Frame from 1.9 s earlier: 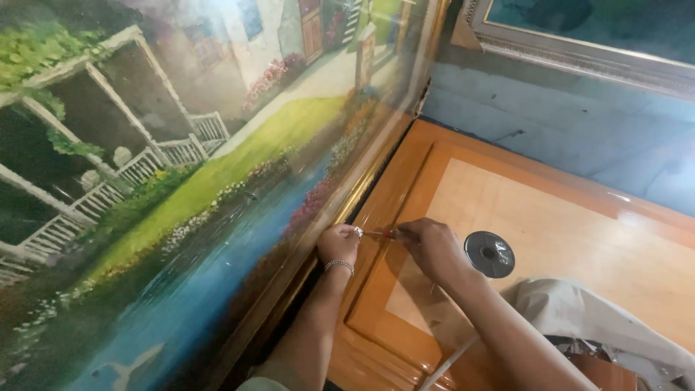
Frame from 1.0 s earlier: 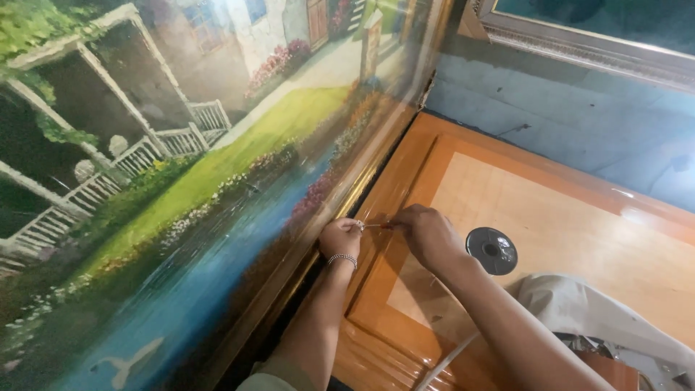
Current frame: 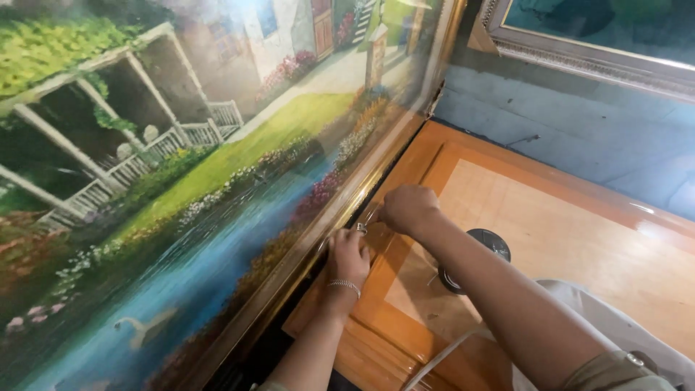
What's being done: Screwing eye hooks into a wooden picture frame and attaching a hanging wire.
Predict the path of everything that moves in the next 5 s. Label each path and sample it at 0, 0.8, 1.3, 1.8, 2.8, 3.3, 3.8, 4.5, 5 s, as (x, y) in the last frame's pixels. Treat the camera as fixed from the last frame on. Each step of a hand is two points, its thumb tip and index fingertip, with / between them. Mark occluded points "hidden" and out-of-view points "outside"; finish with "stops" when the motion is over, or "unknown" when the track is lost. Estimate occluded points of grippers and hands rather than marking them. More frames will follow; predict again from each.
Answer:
right hand: (380, 217)/(395, 212) (382, 215)/(387, 208) (371, 214)/(387, 205) (375, 204)/(384, 213) (384, 210)/(386, 212) (384, 209)/(385, 214) (376, 213)/(380, 213) (386, 212)/(396, 209) (388, 200)/(396, 212)

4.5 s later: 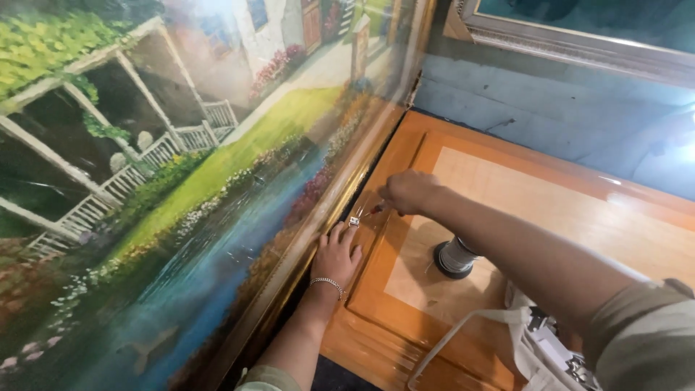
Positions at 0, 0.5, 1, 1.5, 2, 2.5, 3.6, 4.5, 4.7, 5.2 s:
right hand: (381, 203)/(391, 199) (383, 192)/(391, 203) (378, 197)/(389, 201) (383, 194)/(397, 201) (376, 192)/(380, 194) (377, 194)/(378, 193) (382, 190)/(386, 191) (395, 202)/(395, 199) (382, 190)/(386, 190) (380, 192)/(388, 193)

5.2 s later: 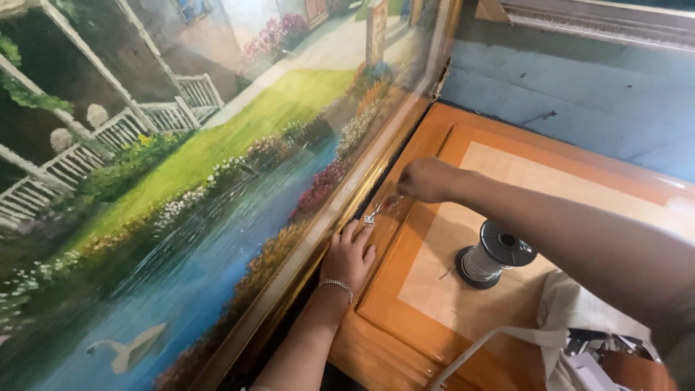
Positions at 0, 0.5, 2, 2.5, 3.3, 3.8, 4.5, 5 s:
right hand: (394, 189)/(404, 190) (385, 189)/(387, 185) (394, 200)/(406, 196) (402, 191)/(389, 195) (402, 176)/(415, 183) (391, 182)/(401, 185) (387, 188)/(400, 179) (391, 189)/(399, 194)

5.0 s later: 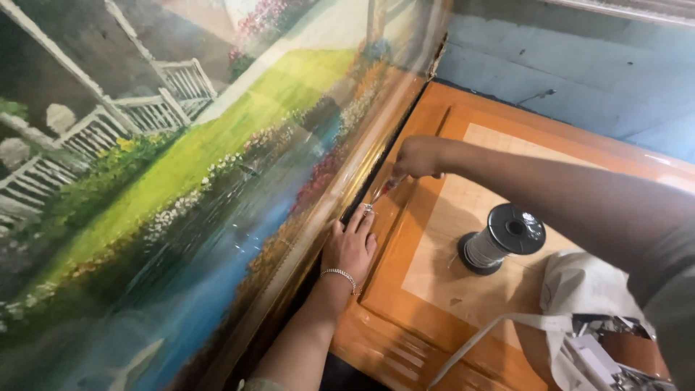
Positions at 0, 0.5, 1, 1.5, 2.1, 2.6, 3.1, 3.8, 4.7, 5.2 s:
red and grey handled screwdriver: (390, 184) (389, 181) (385, 190) (388, 192) (403, 192) (611, 294) (561, 369) (524, 366) (424, 256) (397, 209)
small screw: (456, 301) (456, 301) (456, 301) (456, 301) hidden hidden hidden (448, 295) (376, 215) (368, 207)
left hand: (370, 237)/(371, 214) (372, 237)/(372, 214) (372, 237)/(372, 215) (372, 238)/(371, 214) (369, 236)/(370, 215) (460, 318)/(464, 307) (477, 316)/(477, 320) (442, 299)/(445, 286) (372, 211)/(383, 209) (369, 207)/(373, 202)
right hand: (391, 177)/(399, 182) (381, 171)/(396, 176) (388, 187)/(389, 184) (404, 188)/(393, 191) (406, 186)/(411, 195) (639, 341)/(600, 330) outside/(561, 389) outside/(526, 368) (450, 269)/(428, 268) (415, 216)/(407, 210)

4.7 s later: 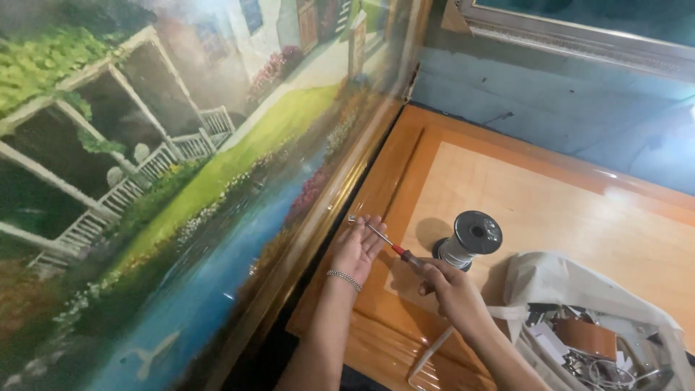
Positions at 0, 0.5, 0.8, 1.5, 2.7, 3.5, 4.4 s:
red and grey handled screwdriver: (405, 255) (381, 217) (381, 210) (364, 199) stops
left hand: (360, 219)/(369, 218) (357, 217)/(360, 213) (363, 216)/(362, 211) (361, 212)/(361, 207) (358, 245)/(350, 221) stops
right hand: (426, 264)/(409, 265) (397, 222)/(390, 218) (396, 215)/(386, 213) (377, 192)/(374, 201) (363, 201)/(360, 182) (366, 200)/(372, 199) (366, 199)/(370, 197)

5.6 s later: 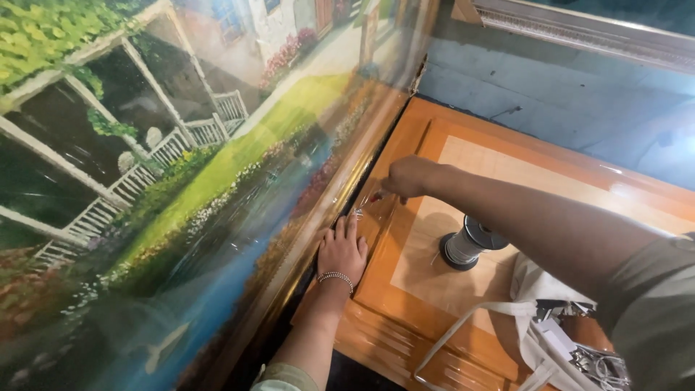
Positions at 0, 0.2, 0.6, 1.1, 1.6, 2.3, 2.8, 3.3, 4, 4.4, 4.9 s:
right hand: (376, 189)/(394, 200) (391, 200)/(388, 202) (386, 198)/(377, 180) (385, 200)/(383, 180) (380, 191)/(396, 197) (396, 200)/(386, 189) (387, 187)/(393, 197) (389, 201)/(385, 195) (390, 199)/(387, 206) (397, 212)/(377, 208) (397, 210)/(378, 204)

